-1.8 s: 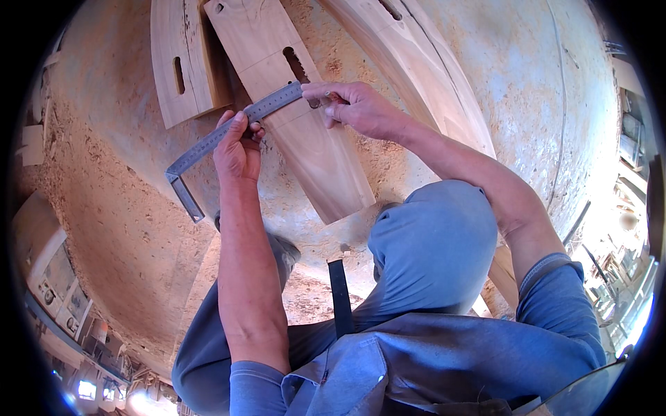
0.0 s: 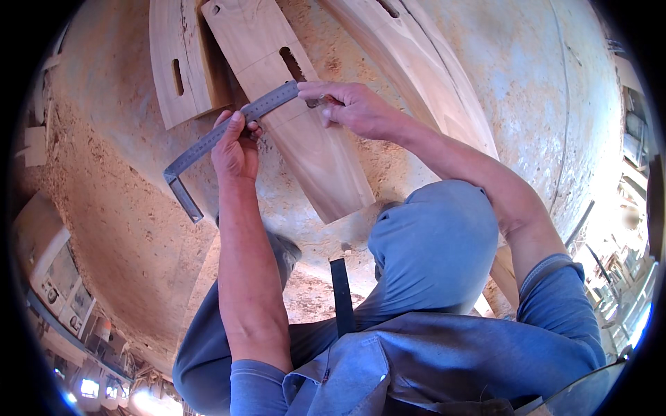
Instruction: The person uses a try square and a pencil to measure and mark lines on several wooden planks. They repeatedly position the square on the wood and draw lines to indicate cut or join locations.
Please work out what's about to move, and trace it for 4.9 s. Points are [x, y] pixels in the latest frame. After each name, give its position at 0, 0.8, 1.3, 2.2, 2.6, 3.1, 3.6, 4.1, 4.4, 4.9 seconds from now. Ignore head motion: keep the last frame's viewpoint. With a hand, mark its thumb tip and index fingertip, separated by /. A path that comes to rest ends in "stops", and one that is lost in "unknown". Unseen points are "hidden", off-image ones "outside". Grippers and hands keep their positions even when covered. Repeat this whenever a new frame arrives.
metal try square: [209, 139] [209, 139] [209, 139] [209, 139] [208, 139] [209, 139] [209, 140] [85, 174] [87, 291] [128, 286]
left hand: [237, 116]/[227, 111] [237, 115]/[227, 110] [236, 114]/[228, 109] [236, 115]/[226, 110] [237, 115]/[227, 110] [237, 115]/[228, 110] [237, 115]/[227, 111] [85, 173]/[83, 163] [97, 280]/[85, 259] [185, 253]/[170, 232]
right hand: [329, 111]/[302, 96] [327, 113]/[303, 98] [326, 114]/[303, 100] [327, 113]/[303, 100] [330, 116]/[305, 102] [330, 115]/[305, 102] [355, 80]/[336, 62] [449, 66]/[443, 51] [453, 68]/[447, 52] [418, 71]/[417, 59]

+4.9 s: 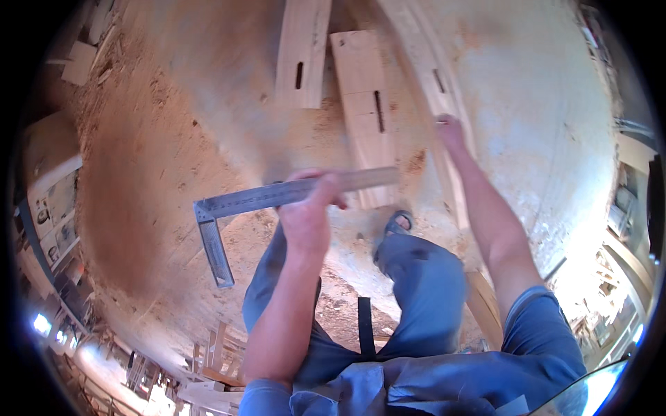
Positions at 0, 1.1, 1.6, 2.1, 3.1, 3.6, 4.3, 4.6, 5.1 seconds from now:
metal try square: [262, 197] outside outside outside outside outside outside outside outside
red pencil: hidden outside outside outside outside outside [344, 407] [348, 404] [358, 404]
left hand: [336, 183]/[321, 171] outside outside outside outside outside outside outside outside
right hand: [443, 127]/[444, 119] outside outside outside outside [318, 409]/[319, 410] [340, 401]/[338, 402] [344, 399]/[342, 400] [354, 398]/[352, 399]

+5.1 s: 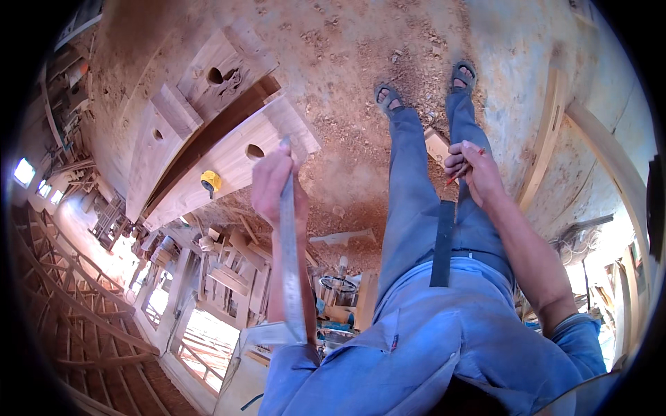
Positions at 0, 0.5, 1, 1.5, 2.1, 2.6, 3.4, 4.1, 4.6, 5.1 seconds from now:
metal try square: [290, 260] [302, 262] [369, 239] [438, 210] [347, 139] [349, 186] [371, 65] [318, 119] [368, 189] [353, 245]
red pencil: [463, 170] [454, 173] [455, 179] hidden hidden hidden [302, 19] hidden hidden hidden
left hand: [297, 155]/[289, 153] [309, 169]/[303, 163] [323, 180]/[325, 167] [333, 193]/[334, 187] [274, 143]/[265, 126] [242, 134]/[225, 127] [238, 133]/[225, 124] [245, 130]/[227, 125] [297, 120]/[271, 97] [259, 152]/[236, 135]
right hand: [466, 142]/[455, 152] [458, 147]/[446, 156] [457, 152]/[446, 161] [445, 157]/[436, 163] [375, 161]/[354, 136] [374, 190]/[349, 174] [303, 69]/[321, 73] [347, 147]/[335, 120] [338, 133]/[348, 112] [305, 150]/[313, 146]

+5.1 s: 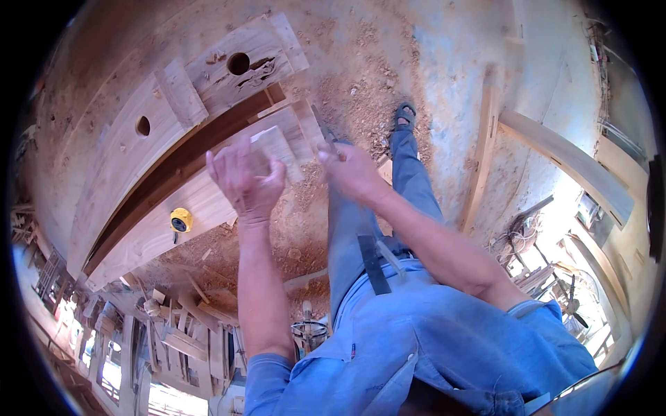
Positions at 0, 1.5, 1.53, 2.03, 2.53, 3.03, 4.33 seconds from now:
metal try square: [381, 248] [359, 186] [356, 184] [309, 132] [382, 100] [408, 108] hidden
left hand: [270, 160]/[250, 136] [251, 153]/[236, 143] [252, 156]/[237, 146] [251, 147]/[237, 139] [336, 96]/[323, 98] [323, 243]/[303, 232] [143, 240]/[148, 233]
right hand: [322, 157]/[323, 157] [297, 142]/[292, 133] [293, 147]/[286, 137] [283, 139]/[287, 132] [356, 94]/[357, 93] [363, 57]/[364, 61] [157, 184]/[162, 181]

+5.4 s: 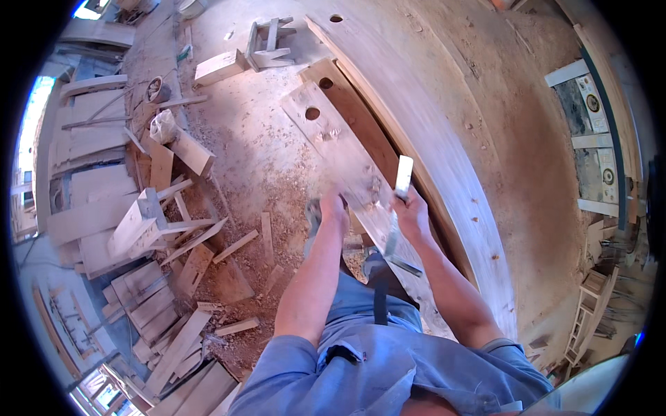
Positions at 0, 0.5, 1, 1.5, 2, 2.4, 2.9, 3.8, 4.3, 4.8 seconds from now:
metal try square: [395, 224] [342, 142] [328, 97] [344, 122] [291, 96] [258, 105] [273, 99] [243, 99] [295, 77] [301, 287]
red pencil: hidden hidden hidden hidden hidden [286, 101] [288, 105] hidden hidden [253, 323]
left hand: [333, 181]/[342, 181] [317, 142]/[333, 134] [312, 123]/[326, 117] [283, 109]/[290, 113] [284, 90]/[287, 94] [268, 95]/[265, 107] [273, 95]/[267, 107] [252, 91]/[245, 101] [285, 86]/[286, 86] [309, 275]/[314, 297]
right hand: [391, 198]/[395, 197] [341, 138]/[349, 135] [330, 105]/[335, 105] [333, 92]/[338, 94] [287, 97]/[284, 104] [282, 93]/[275, 99] [287, 92]/[281, 103] [265, 90]/[255, 100] [293, 141]/[291, 136] [276, 329]/[286, 326]

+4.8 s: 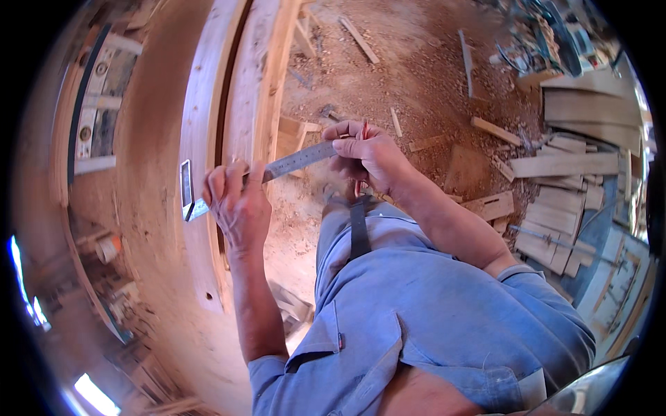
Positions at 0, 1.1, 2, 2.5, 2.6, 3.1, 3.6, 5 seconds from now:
metal try square: [265, 174] outside outside outside outside outside outside outside
red pencil: [361, 159] outside outside outside outside outside outside outside
left hand: [253, 179]/[258, 162] outside outside outside outside outside outside outside
right hand: [337, 142]/[329, 137] outside outside outside outside outside outside outside

